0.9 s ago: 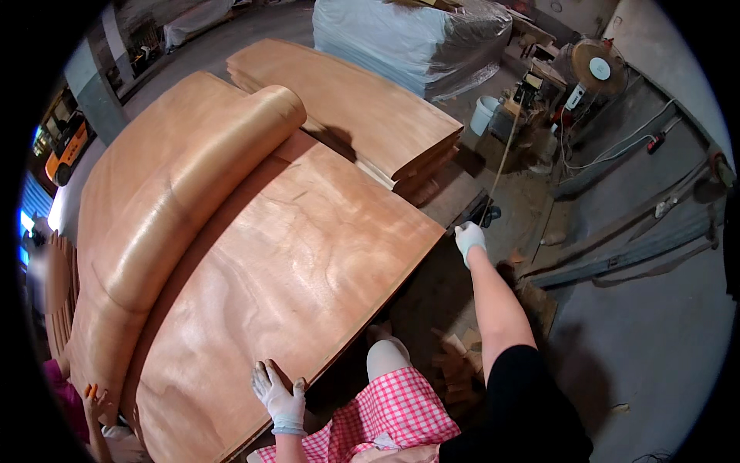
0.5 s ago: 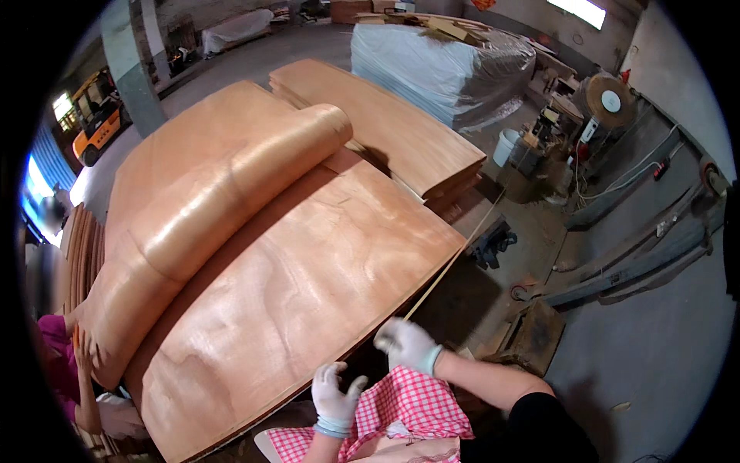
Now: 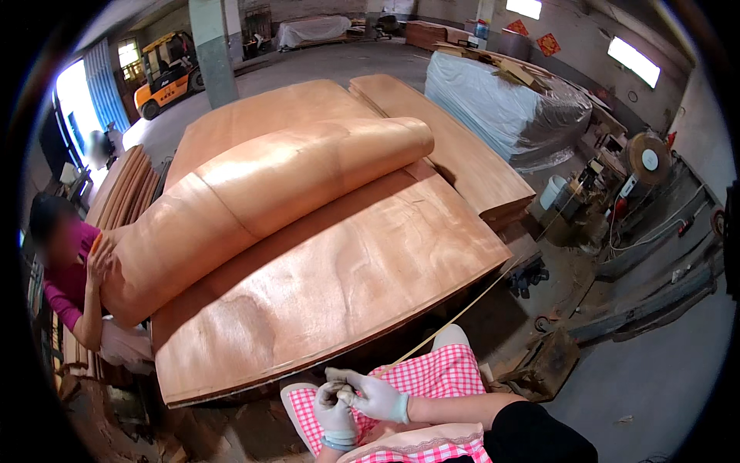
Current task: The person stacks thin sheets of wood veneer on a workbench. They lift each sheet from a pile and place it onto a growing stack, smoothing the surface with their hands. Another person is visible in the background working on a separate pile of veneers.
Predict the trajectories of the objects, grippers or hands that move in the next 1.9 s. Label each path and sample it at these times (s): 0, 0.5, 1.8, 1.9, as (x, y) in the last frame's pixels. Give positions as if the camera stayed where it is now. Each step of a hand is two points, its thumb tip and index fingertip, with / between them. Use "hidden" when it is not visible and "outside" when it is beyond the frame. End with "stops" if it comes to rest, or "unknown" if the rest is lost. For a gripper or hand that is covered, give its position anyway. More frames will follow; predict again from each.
thin strip of brown veneer tape: (459, 315) (437, 328) (296, 379) (297, 375)
left hand: (349, 389)/(343, 386) (335, 383)/(337, 384) (197, 393)/(199, 398) (190, 394)/(192, 398)
right hand: (342, 393)/(333, 371) (367, 377)/(366, 373) (441, 300)/(445, 298) (440, 299)/(445, 297)

